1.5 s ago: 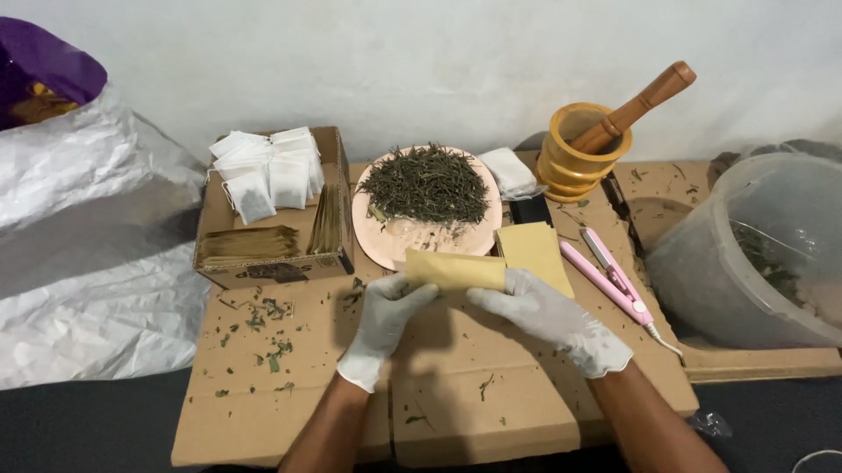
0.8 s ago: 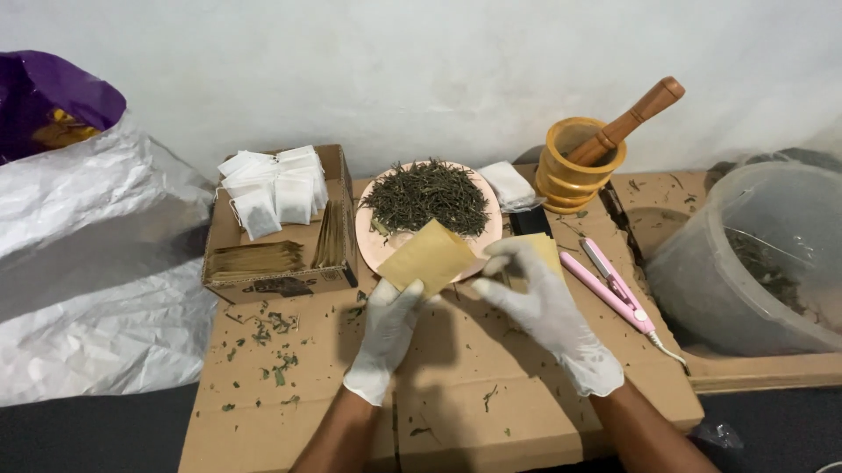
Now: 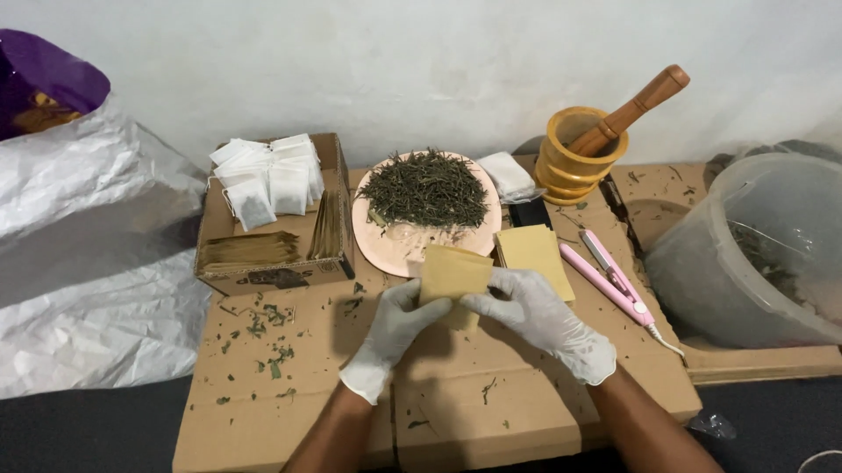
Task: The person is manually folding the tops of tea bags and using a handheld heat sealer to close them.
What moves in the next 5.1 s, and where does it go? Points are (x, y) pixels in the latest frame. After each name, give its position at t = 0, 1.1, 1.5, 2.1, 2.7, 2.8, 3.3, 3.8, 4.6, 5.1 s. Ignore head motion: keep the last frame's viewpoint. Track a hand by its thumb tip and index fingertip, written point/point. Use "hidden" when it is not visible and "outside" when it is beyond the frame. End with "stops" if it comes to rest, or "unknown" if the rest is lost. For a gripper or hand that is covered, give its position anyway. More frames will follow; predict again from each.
brown kraft paper pouch: (455, 280) (450, 317) (449, 331) (450, 331) (468, 309) (466, 308) (448, 281) (430, 270) (448, 278) (461, 298)
pink handheld heat sealer: (610, 280) (610, 280) (610, 280) (610, 280) (610, 280) (610, 280) (610, 280) (601, 276) (597, 278) (501, 292)
left hand: (460, 303)/(456, 301) (451, 296)/(446, 301) (441, 291)/(442, 295) (451, 295)/(446, 305) (453, 311)/(448, 315) (456, 308)/(450, 312) (441, 286)/(438, 292) (416, 273)/(424, 284) (428, 285)/(413, 311) (443, 293)/(445, 294)
right hand: (447, 299)/(460, 297) (445, 314)/(477, 332) (442, 323)/(474, 347) (452, 301)/(461, 316) (478, 284)/(473, 279) (483, 286)/(482, 270) (589, 276)/(621, 238) (587, 285)/(612, 279) (582, 295)/(585, 253) (483, 314)/(493, 263)

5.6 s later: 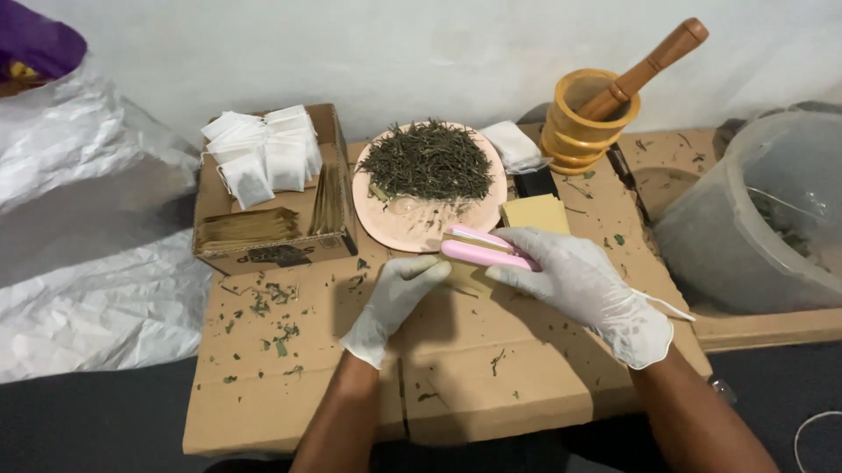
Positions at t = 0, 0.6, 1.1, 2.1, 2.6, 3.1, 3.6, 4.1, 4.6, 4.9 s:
brown kraft paper pouch: (470, 272) (466, 270) (464, 272) (457, 286) (456, 283) (457, 281) (453, 277) (452, 277) stops
pink handheld heat sealer: (503, 254) (498, 250) (497, 251) (484, 266) (485, 267) (484, 265) stops
left hand: (473, 267)/(475, 270) (465, 263)/(468, 260) (451, 263)/(457, 255) (454, 273)/(448, 239) (455, 275)/(451, 247) (453, 276)/(449, 244) (449, 271)/(449, 256) (453, 266)/(454, 259) (461, 276)/(460, 274) (461, 280)/(459, 278)
right hand: (490, 274)/(492, 235) (487, 268)/(486, 233) (486, 269)/(481, 236) (473, 283)/(464, 252) (481, 284)/(470, 250) (481, 280)/(465, 250) (478, 274)/(465, 243) stops

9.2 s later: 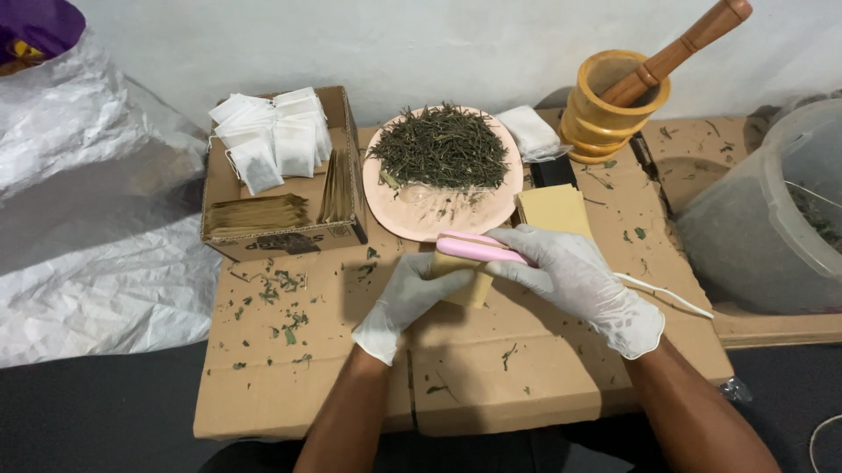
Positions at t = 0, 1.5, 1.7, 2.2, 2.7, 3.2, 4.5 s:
left hand: (484, 268)/(481, 269) (491, 273)/(486, 271) (477, 271)/(474, 276) (466, 270)/(461, 283) (472, 269)/(468, 277) (470, 270)/(466, 278) (465, 268)/(466, 277)

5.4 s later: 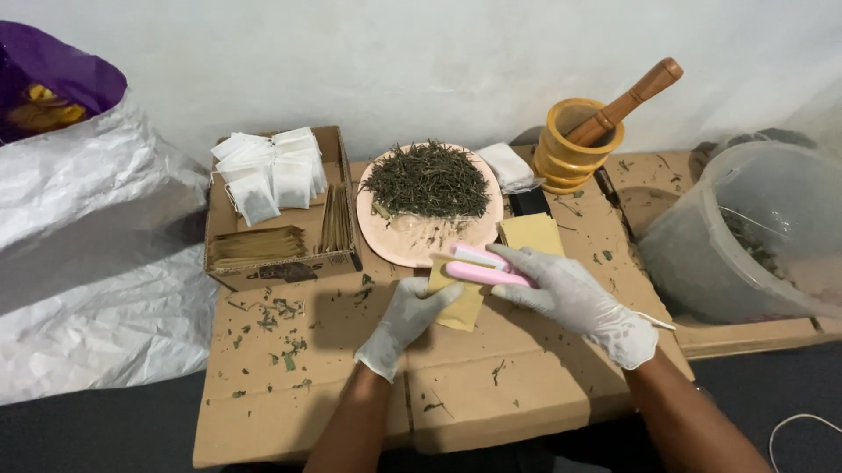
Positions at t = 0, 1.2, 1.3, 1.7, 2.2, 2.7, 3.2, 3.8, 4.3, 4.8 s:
brown kraft paper pouch: (457, 293) (448, 283) (447, 283) (445, 280) (444, 280) (434, 275) (426, 268) (454, 276) (438, 279) (277, 188)
pink handheld heat sealer: (503, 271) (609, 253) (604, 252) (601, 253) (598, 255) (601, 262) stops
left hand: (476, 292)/(465, 310) (447, 283)/(441, 300) (446, 283)/(440, 300) (445, 281)/(440, 298) (444, 275)/(414, 304) (432, 272)/(425, 295) (423, 266)/(427, 288) (446, 269)/(438, 246) (435, 281)/(431, 267) (257, 180)/(265, 171)
right hand: (493, 291)/(491, 246) (590, 262)/(609, 247) (588, 262)/(607, 250) (586, 267)/(604, 250) (588, 254)/(612, 231) (522, 268)/(510, 254) (454, 291)/(455, 282) (490, 267)/(491, 255) (462, 277)/(457, 262) (459, 319)/(449, 301)

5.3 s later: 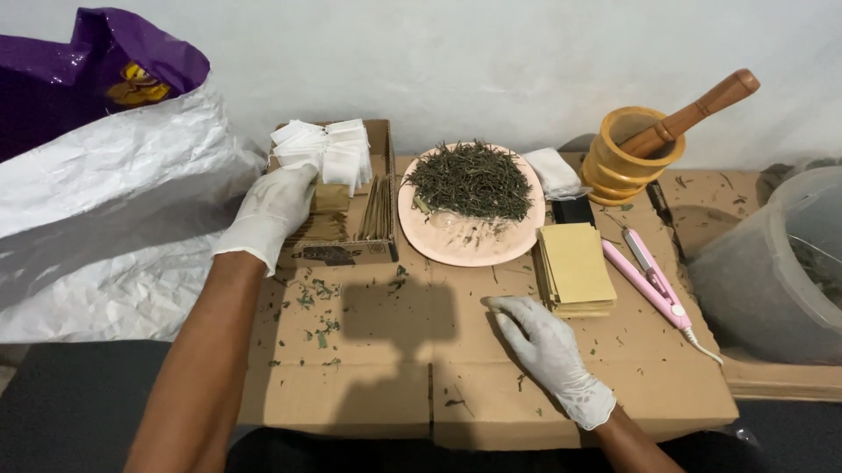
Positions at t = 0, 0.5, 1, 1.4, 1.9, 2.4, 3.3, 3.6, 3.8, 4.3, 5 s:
white tea bag: hidden hidden hidden hidden hidden hidden hidden hidden hidden (333, 148) (442, 212)
left hand: (305, 188)/(309, 183) (302, 198)/(306, 190) (318, 185)/(323, 190) (332, 191)/(313, 214) (334, 187)/(312, 206) (331, 179)/(321, 174) (341, 181)/(328, 176) (334, 192)/(330, 184) (326, 181)/(325, 178) (331, 166)/(336, 175) (448, 239)/(438, 228)
right hand: (499, 316)/(489, 302) (500, 315)/(490, 300) (500, 315)/(490, 300) (501, 315)/(490, 300) (502, 315)/(491, 301) (502, 313)/(490, 300) (500, 312)/(490, 298) (501, 312)/(491, 299) (501, 314)/(490, 300) (502, 313)/(491, 300) (489, 294)/(505, 252)

